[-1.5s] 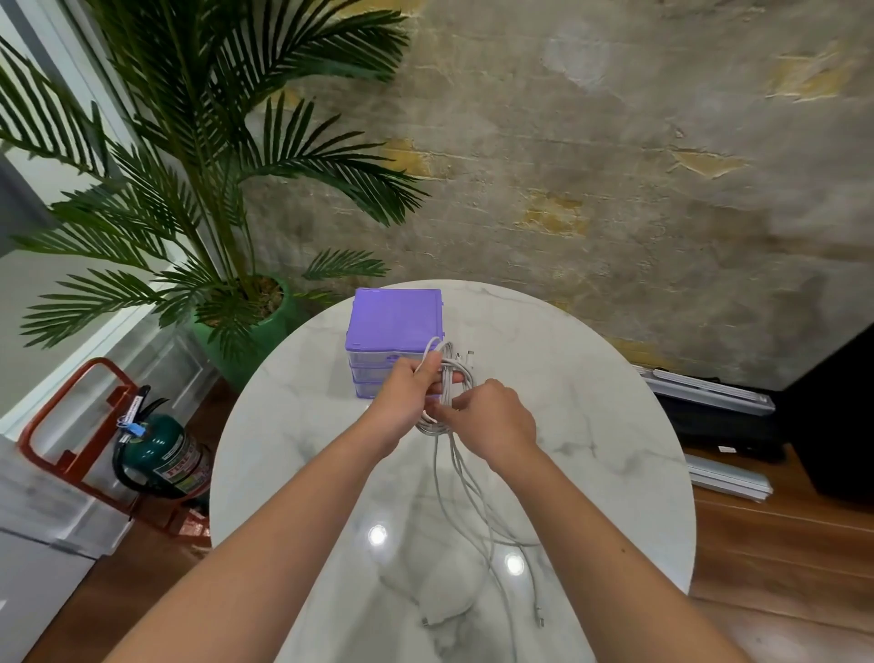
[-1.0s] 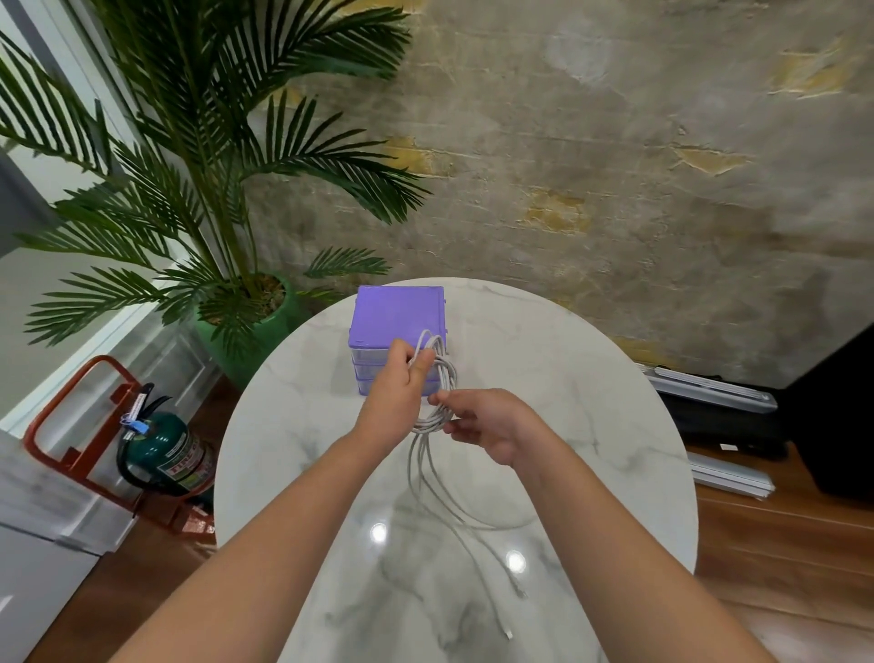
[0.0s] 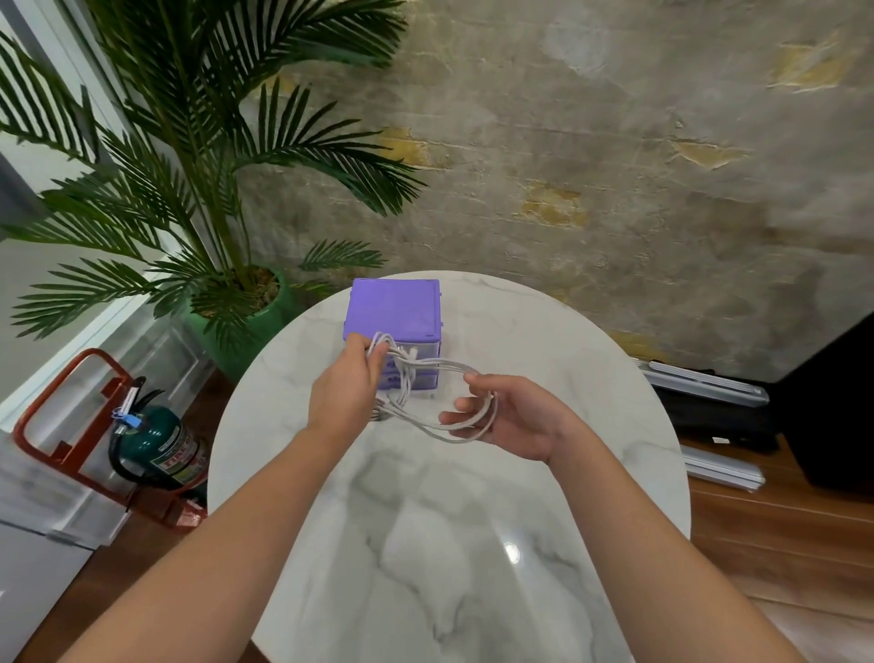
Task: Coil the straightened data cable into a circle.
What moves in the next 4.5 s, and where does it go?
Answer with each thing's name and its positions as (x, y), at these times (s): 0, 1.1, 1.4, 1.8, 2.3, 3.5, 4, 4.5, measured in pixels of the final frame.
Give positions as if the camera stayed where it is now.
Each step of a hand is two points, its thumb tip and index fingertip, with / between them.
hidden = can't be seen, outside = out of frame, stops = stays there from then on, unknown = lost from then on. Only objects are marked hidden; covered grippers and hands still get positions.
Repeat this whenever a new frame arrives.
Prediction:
white data cable bundle: (414, 390) (395, 389) (389, 380) (415, 395) (414, 407) (422, 412) stops
left hand: (382, 341)/(370, 362) (378, 357)/(364, 371) (375, 344)/(368, 361) (403, 368)/(402, 376) (406, 354)/(408, 386) (410, 364)/(406, 368) (412, 349)/(416, 365) (409, 352)/(434, 373)
right hand: (461, 383)/(467, 389) (488, 391)/(500, 406) (470, 422)/(473, 446) (437, 398)/(450, 416) (434, 406)/(447, 424) (462, 396)/(465, 407) (449, 393)/(451, 403) (449, 388)/(455, 408)

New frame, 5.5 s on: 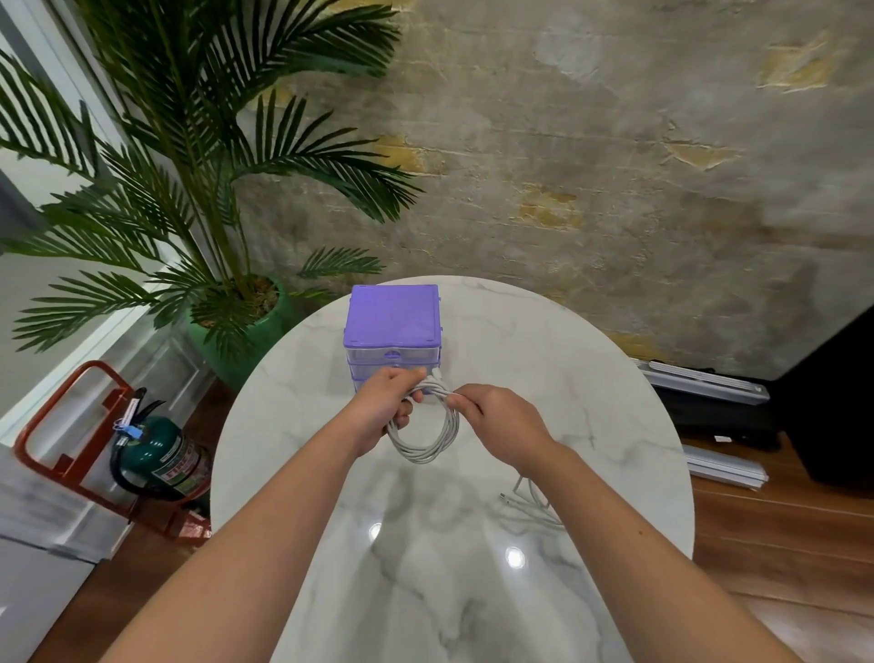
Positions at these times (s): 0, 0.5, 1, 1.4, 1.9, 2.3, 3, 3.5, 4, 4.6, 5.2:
white data cable bundle: (423, 421) (448, 423) (460, 452) (458, 406) (476, 384) (477, 383) (454, 379) (455, 387) (433, 388) (430, 395) (422, 396)
left hand: (426, 366)/(431, 386) (449, 383)/(460, 393) (455, 431)/(464, 433) (455, 365)/(457, 390) (456, 345)/(465, 370) (451, 354)/(467, 375) (429, 347)/(441, 371) (436, 359)/(441, 383) (416, 368)/(404, 385) (405, 366)/(396, 381) (407, 373)/(398, 390)
right hand: (450, 392)/(458, 413) (471, 354)/(488, 411) (457, 374)/(486, 418) (501, 336)/(516, 387) (513, 347)/(510, 393) (467, 414)/(470, 417) (468, 373)/(459, 387) (453, 378)/(446, 389) (446, 407)/(453, 404) (459, 392)/(472, 414) (462, 426)/(466, 447)

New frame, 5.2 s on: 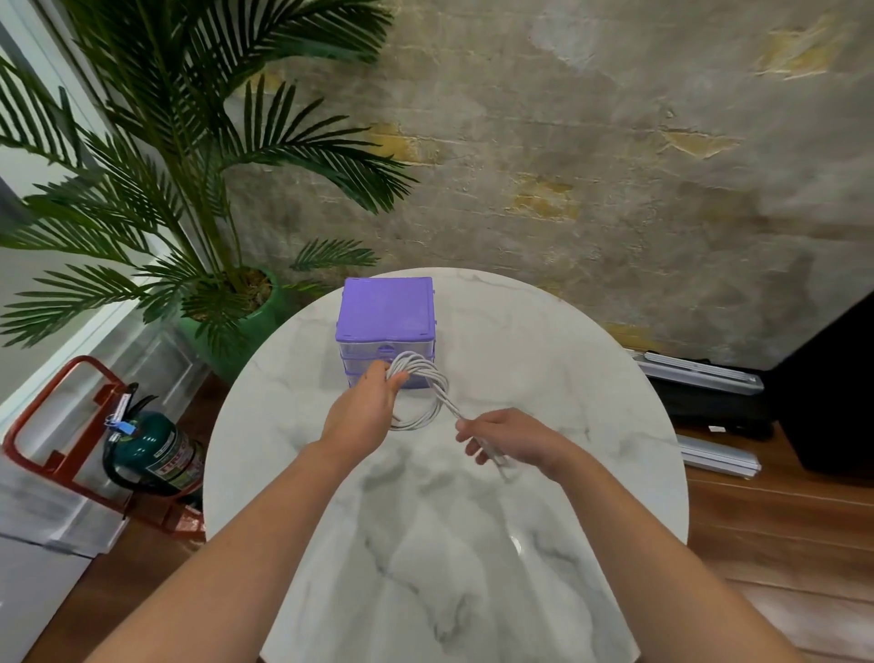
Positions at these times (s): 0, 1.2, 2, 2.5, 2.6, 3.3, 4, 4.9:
white data cable bundle: (415, 391) (421, 401) (421, 396) (421, 391) (424, 391) (437, 422) (464, 404) (437, 391)
left hand: (400, 368)/(391, 385) (419, 350)/(412, 386) (399, 343)/(407, 384) (406, 334)/(407, 382) (406, 331)/(412, 386) (474, 410)/(457, 390) (455, 342)/(458, 365) (423, 334)/(427, 356)
right hand: (456, 421)/(460, 442) (444, 388)/(455, 407) (452, 378)/(459, 404) (456, 371)/(464, 376) (461, 369)/(477, 380) (465, 337)/(468, 371) (467, 387)/(453, 388) (436, 387)/(445, 384)

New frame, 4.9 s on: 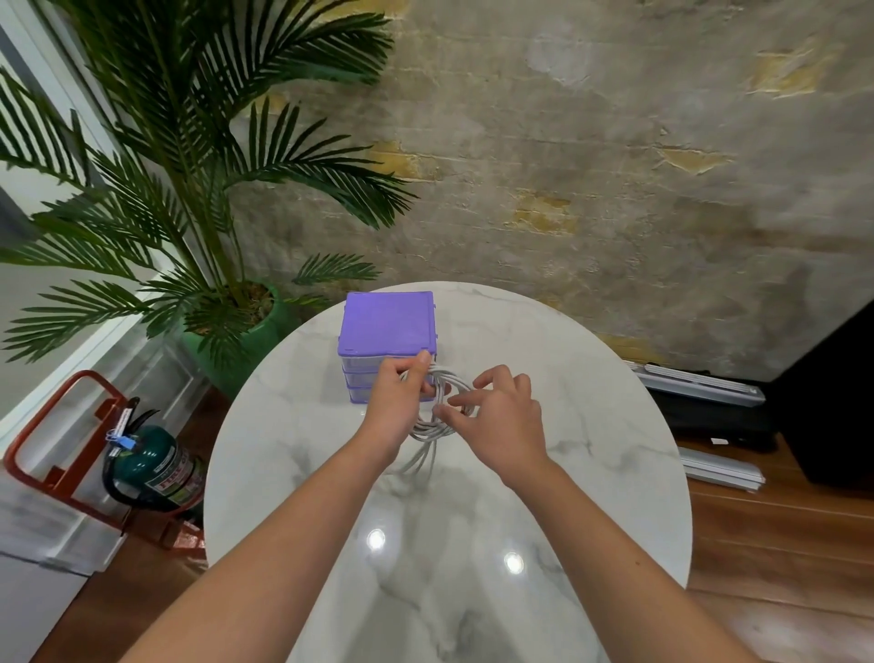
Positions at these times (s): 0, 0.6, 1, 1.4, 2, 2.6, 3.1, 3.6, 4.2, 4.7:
white data cable bundle: (438, 405) (443, 403) (425, 401) (424, 393) (410, 392) (415, 420) (426, 434) (430, 440) (437, 441) (443, 426)
left hand: (424, 349)/(428, 370) (434, 351)/(420, 365) (420, 359)/(406, 367) (412, 354)/(392, 360) (393, 349)/(380, 364) (420, 369)/(423, 393) (435, 396)/(430, 406) (430, 392)/(448, 411) (438, 377)/(444, 417) (439, 362)/(454, 401)
right hand: (438, 401)/(447, 398) (435, 406)/(426, 409) (441, 398)/(437, 409) (440, 389)/(438, 402) (449, 393)/(441, 418) (445, 399)/(449, 403) (455, 385)/(454, 401) (451, 392)/(456, 397) (451, 393)/(452, 399) (468, 391)/(466, 382)

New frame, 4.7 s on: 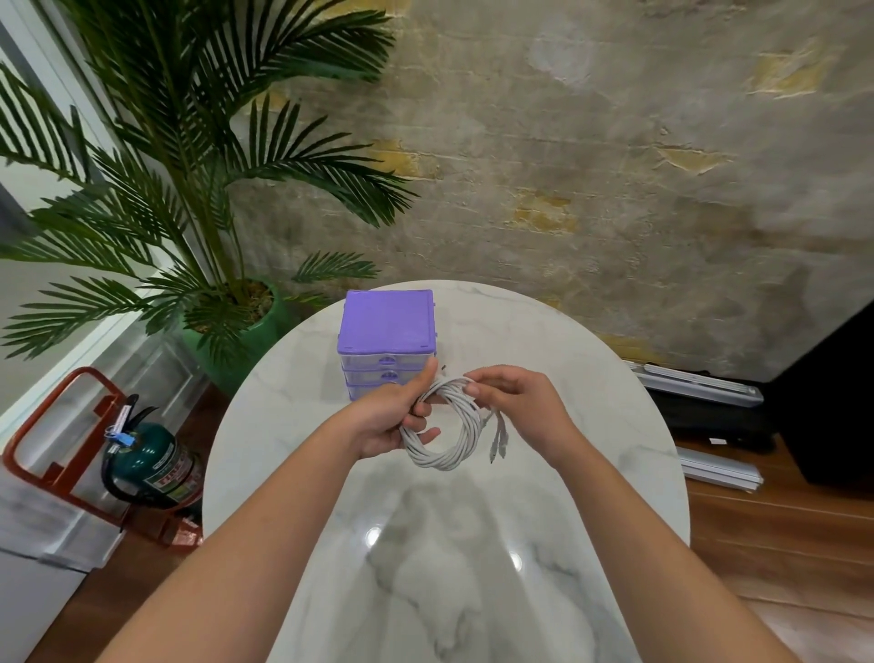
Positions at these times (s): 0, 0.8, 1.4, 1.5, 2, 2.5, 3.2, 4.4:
white data cable bundle: (442, 424) (436, 418) (446, 407) (444, 404) (449, 405) (437, 405) (429, 404) (439, 406)
left hand: (439, 360)/(453, 399) (436, 365)/(437, 393) (439, 353)/(441, 376) (438, 350)/(438, 377) (446, 357)/(453, 382) (437, 363)/(448, 387) (429, 363)/(436, 385) (413, 376)/(426, 379)
right hand: (468, 390)/(465, 380) (470, 420)/(462, 414) (459, 414)/(448, 410) (460, 411)/(446, 407) (436, 420)/(446, 417) (439, 424)/(433, 460) (431, 432)/(421, 467) (457, 404)/(463, 404)

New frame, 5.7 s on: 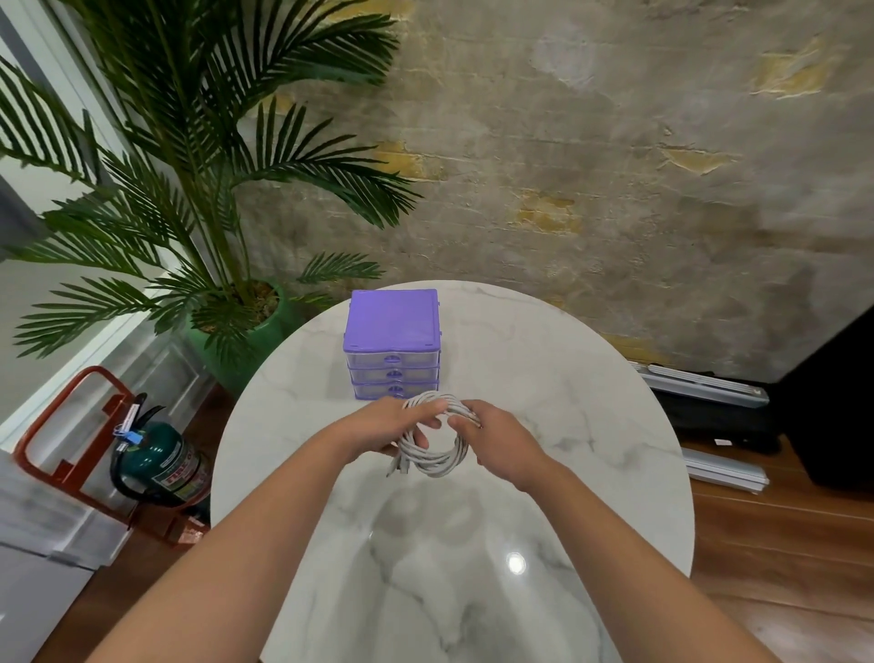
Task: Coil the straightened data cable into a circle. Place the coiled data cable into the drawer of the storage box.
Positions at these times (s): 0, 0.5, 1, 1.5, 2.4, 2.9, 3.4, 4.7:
white data cable bundle: (436, 433) (440, 419) (441, 421) (445, 422) (438, 437) (408, 492) (402, 510) (403, 511)
left hand: (445, 399)/(441, 427) (447, 384)/(440, 411) (454, 391)/(441, 410) (418, 390)/(446, 408) (421, 433)/(428, 409) (391, 490)/(383, 482) (391, 527)/(377, 492) (369, 344)/(370, 354)
right hand: (452, 415)/(454, 414) (457, 403)/(481, 409) (464, 407)/(474, 418) (464, 405)/(456, 407) (456, 427)/(452, 430) (431, 495)/(425, 504) (427, 513)/(429, 518) (399, 396)/(397, 404)

